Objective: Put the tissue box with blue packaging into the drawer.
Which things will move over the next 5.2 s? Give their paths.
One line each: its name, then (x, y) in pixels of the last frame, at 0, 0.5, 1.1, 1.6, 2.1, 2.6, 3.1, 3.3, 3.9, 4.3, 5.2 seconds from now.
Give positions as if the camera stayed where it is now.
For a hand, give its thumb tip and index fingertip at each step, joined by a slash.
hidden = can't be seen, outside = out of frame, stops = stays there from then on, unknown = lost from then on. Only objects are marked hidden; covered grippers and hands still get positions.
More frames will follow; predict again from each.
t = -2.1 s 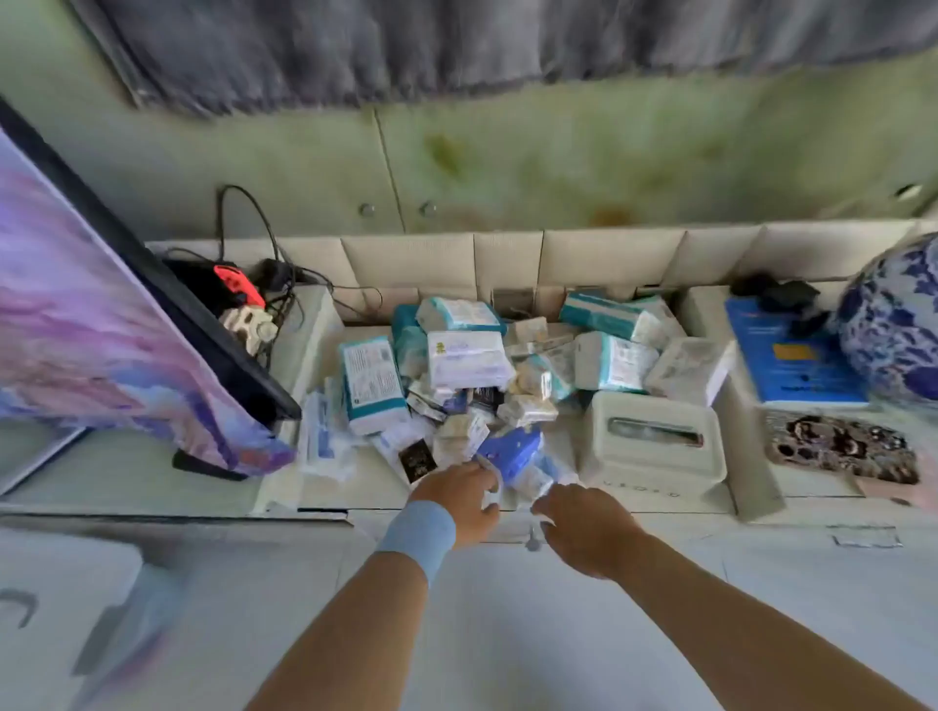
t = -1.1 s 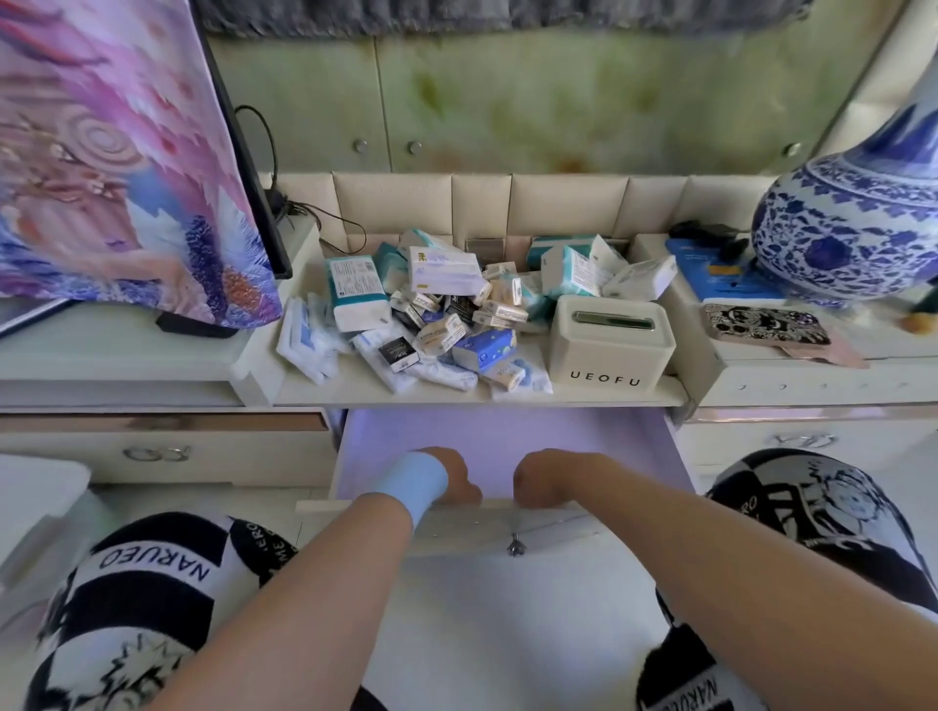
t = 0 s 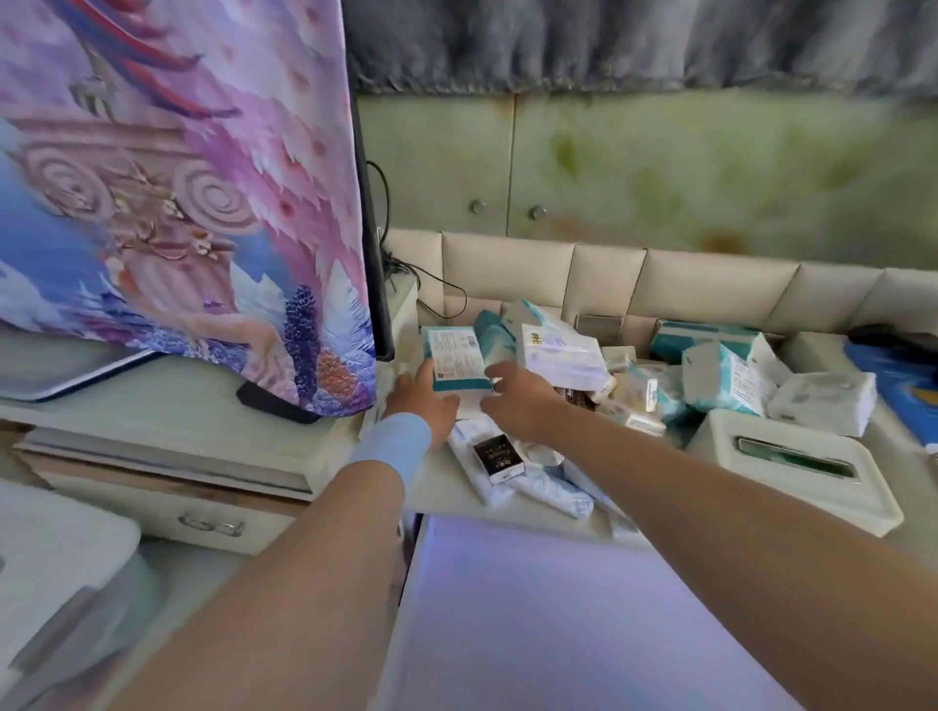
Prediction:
teal tissue pack: (457, 367) (457, 365) (507, 545) (497, 623) (451, 584) (450, 563) stops
teal tissue pack: (494, 334) (494, 334) (494, 334) (494, 334) (494, 334) (494, 334) (494, 334) (494, 334) (494, 332) (492, 330) (527, 353)
teal tissue pack: (531, 317) (531, 317) (531, 317) (531, 317) (531, 317) (531, 317) (531, 317) (531, 317) (531, 317) (518, 323) (588, 372)
white and lavender tissue pack: (563, 358) (563, 358) (563, 358) (563, 358) (563, 358) (563, 358) (543, 359) (543, 359) (589, 395) stops
left hand: (449, 396)/(436, 361) (462, 355)/(445, 371) (498, 510)/(493, 473) (475, 642)/(474, 578) (455, 649)/(467, 568) (505, 506)/(495, 508) (518, 373)/(517, 350) (513, 344)/(515, 315) (513, 352)/(484, 330) (507, 335)/(483, 326) (523, 374)/(515, 346)
right hand: (488, 400)/(487, 370) (494, 370)/(488, 370) (493, 521)/(489, 567) (495, 622)/(504, 637) (482, 583)/(474, 567) (547, 501)/(521, 503) (555, 389)/(549, 335) (546, 386)/(541, 332) (561, 330)/(572, 324) (543, 345)/(508, 291) (605, 408)/(589, 320)

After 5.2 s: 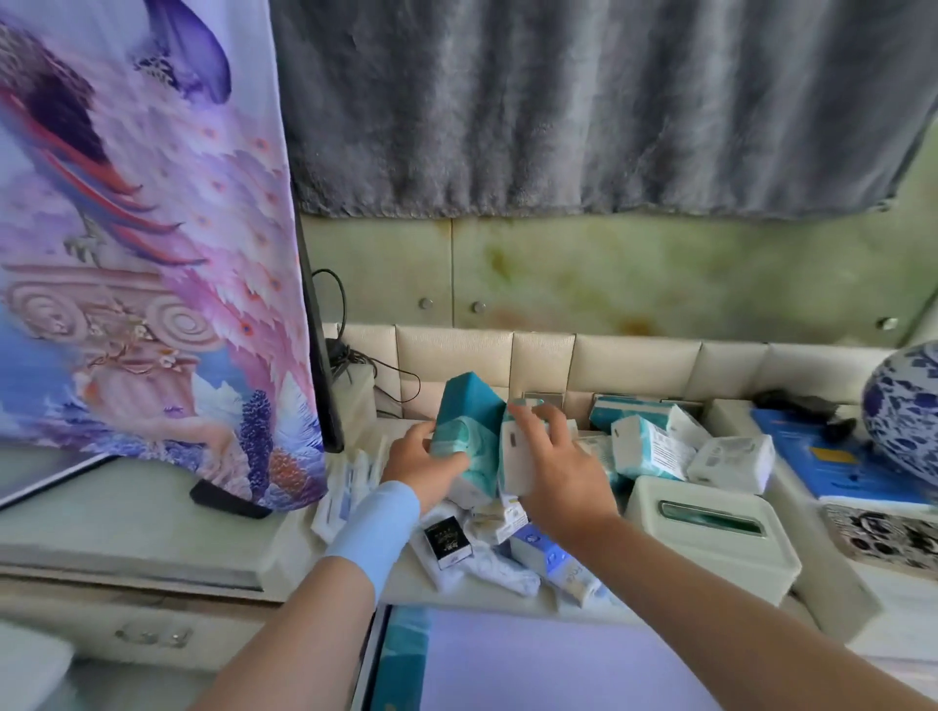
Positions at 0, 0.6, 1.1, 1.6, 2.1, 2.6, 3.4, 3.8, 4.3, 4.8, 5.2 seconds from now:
teal tissue pack: (467, 437) (460, 556) (472, 709) outside (440, 676) (444, 675) stops
teal tissue pack: (520, 452) (534, 595) outside outside (485, 688) (487, 689) (493, 673) stops
teal tissue pack: (648, 449) (648, 449) (648, 449) (648, 449) (648, 449) (648, 449) (638, 446) (618, 428) (563, 412) (534, 397) (533, 399)
teal tissue pack: (598, 457) (598, 457) (598, 457) (598, 457) (598, 457) (598, 457) (598, 457) (598, 457) (598, 457) (585, 461) (611, 410)
left hand: (459, 459)/(454, 432) (469, 652)/(435, 537) outside/(466, 662) outside/(478, 674) outside/(454, 668) outside/(456, 663) (611, 474)/(599, 442) (609, 465)/(589, 399) (557, 422)/(522, 366) (524, 419)/(514, 354) (531, 436)/(511, 359)
right hand: (535, 485)/(513, 408) (525, 597)/(559, 564) outside/(554, 696) outside/(556, 679) outside/(494, 656) (514, 700)/(506, 669) (647, 471)/(645, 422) (610, 443)/(623, 384) (608, 455)/(590, 400) (605, 486)/(574, 433) (596, 435)/(624, 384)

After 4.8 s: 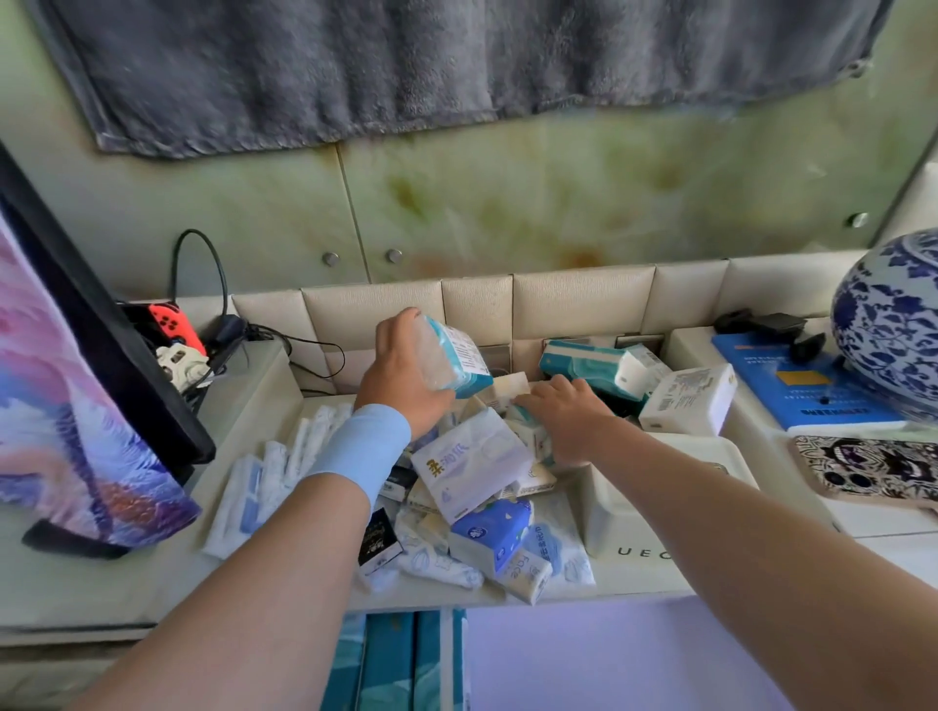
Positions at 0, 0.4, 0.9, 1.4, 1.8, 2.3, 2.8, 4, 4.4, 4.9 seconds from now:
teal tissue pack: (453, 359) (437, 367) (500, 560) outside outside outside outside (495, 654) (467, 675) (467, 675)
teal tissue pack: (531, 421) (544, 364) (583, 533) outside outside (575, 702) outside (545, 645) (524, 674) (524, 674)
left hand: (443, 387)/(421, 310) (442, 411)/(405, 318) (513, 605)/(489, 474) outside/(513, 701) outside outside/(520, 652) outside/(561, 693) outside/(491, 674) (530, 704)/(523, 649) (582, 431)/(584, 415)
right hand: (554, 446)/(516, 390) (527, 396)/(558, 330) (590, 469)/(541, 498) (591, 704)/outside outside (597, 649)/(565, 689) (609, 693)/(629, 678) outside/(563, 623) (573, 690)/(566, 629) (660, 410)/(654, 392)

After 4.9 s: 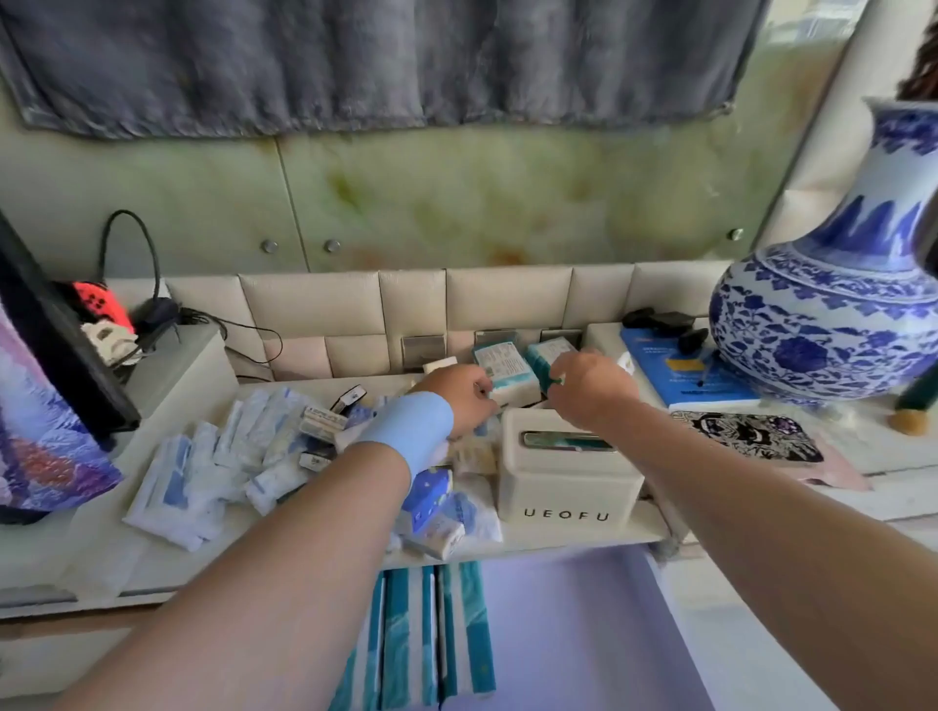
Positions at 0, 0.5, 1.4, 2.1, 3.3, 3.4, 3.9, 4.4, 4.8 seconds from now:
teal tissue pack: (506, 371) (501, 362) (468, 374) (461, 344) (390, 685) (409, 697) (453, 696) (544, 676) (637, 677)
teal tissue pack: (550, 359) (550, 359) (546, 354) (531, 345) (539, 676) (543, 654) (517, 615) stops
left hand: (491, 402)/(495, 390) (498, 394)/(495, 379) (457, 367)/(438, 343) (446, 343)/(442, 325) (389, 657)/(401, 597) (404, 664)/(419, 609) (435, 649)/(450, 589) (519, 622)/(526, 577) (523, 670)/(543, 629)
right hand: (559, 385)/(558, 371) (514, 380)/(523, 367) (541, 372)/(558, 345) (512, 354)/(540, 290) (516, 647)/(550, 575) (539, 610)/(599, 588) (525, 697)/(534, 694) (560, 671)/(534, 629) (621, 666)/(621, 652)

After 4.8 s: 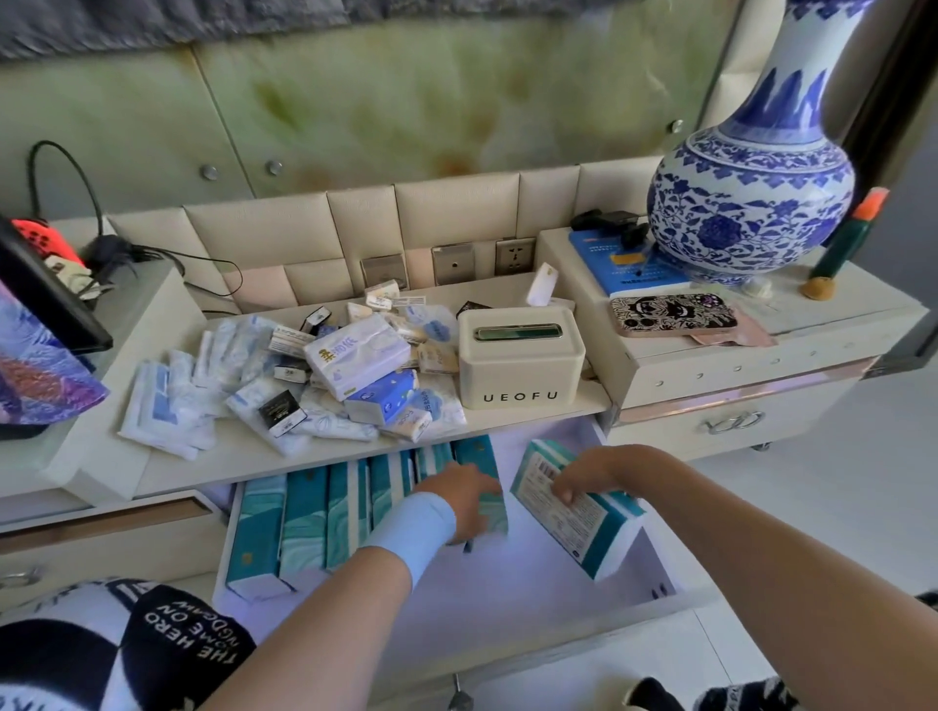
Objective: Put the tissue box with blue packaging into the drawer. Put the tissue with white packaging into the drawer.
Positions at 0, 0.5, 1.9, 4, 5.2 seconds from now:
teal tissue pack: (576, 507) (514, 479) (513, 471) stops
white and lavender tissue pack: (356, 355) (356, 355) (351, 354) (314, 640) (279, 625)
left hand: (485, 514)/(502, 486) (467, 537)/(487, 496) (331, 353)/(304, 343) (254, 643)/(272, 606) (316, 422)/(332, 378)
right hand: (563, 501)/(566, 494) (519, 538)/(522, 465) (368, 348)/(389, 340) (295, 602)/(317, 613) (395, 441)/(369, 367)

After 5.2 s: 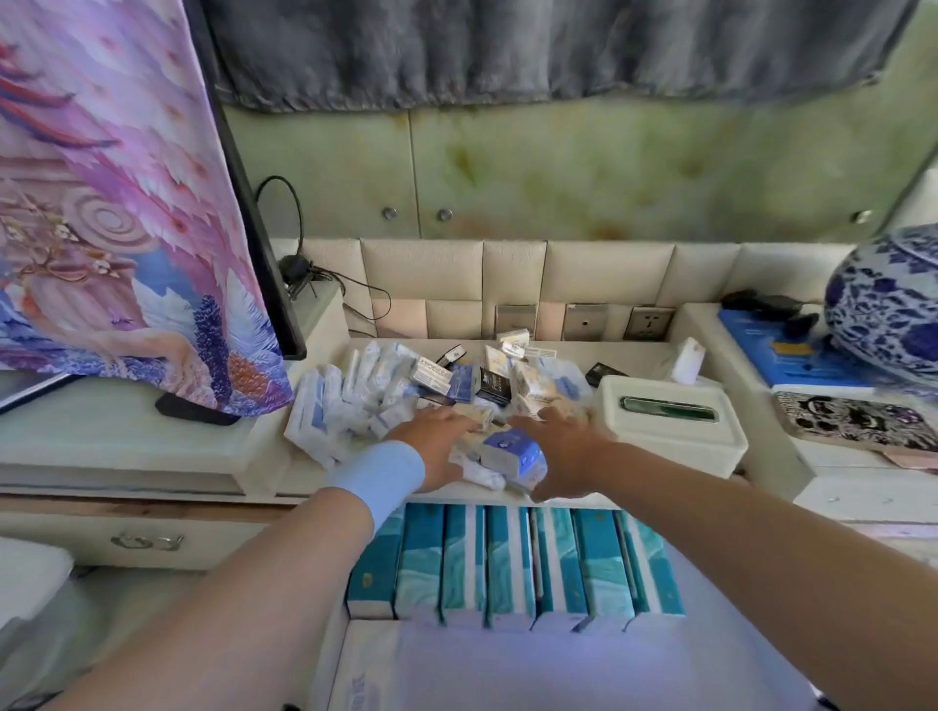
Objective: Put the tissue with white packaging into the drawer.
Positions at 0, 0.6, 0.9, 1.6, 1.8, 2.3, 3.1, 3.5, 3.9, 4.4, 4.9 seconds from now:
small blue tissue pack: (511, 456) (493, 372) (489, 359) (477, 359) (486, 345) (516, 362) (444, 513) (389, 581) (421, 576) (475, 602) (475, 602)
flat white tissue pack with blue cloud label: (564, 381) hidden hidden (537, 363) (569, 346) (648, 362) (530, 454) (510, 566) (477, 567) (405, 564) (303, 563)
white tissue pack with grey print: (684, 361) (684, 361) (684, 361) (684, 361) (684, 361) (626, 384) (486, 440) (474, 537) (488, 510) (454, 572) (346, 660)
left hand: (461, 463)/(479, 421) (494, 384)/(483, 360) (486, 362)/(472, 349) (478, 358)/(461, 345) (486, 341)/(463, 330) (513, 359)/(495, 347) (459, 496)/(435, 473) (389, 563)/(371, 538) (426, 553)/(422, 513) (385, 531)/(379, 511) (283, 531)/(284, 521)
right hand: (531, 498)/(512, 416) (516, 370)/(510, 352) (556, 381)/(558, 381) (548, 382)/(555, 375) (577, 348)/(582, 349) (642, 359)/(669, 369) (514, 428)/(520, 431) (503, 539)/(509, 546) (484, 542)/(486, 548) (432, 497)/(427, 521) (369, 642)/(369, 567)

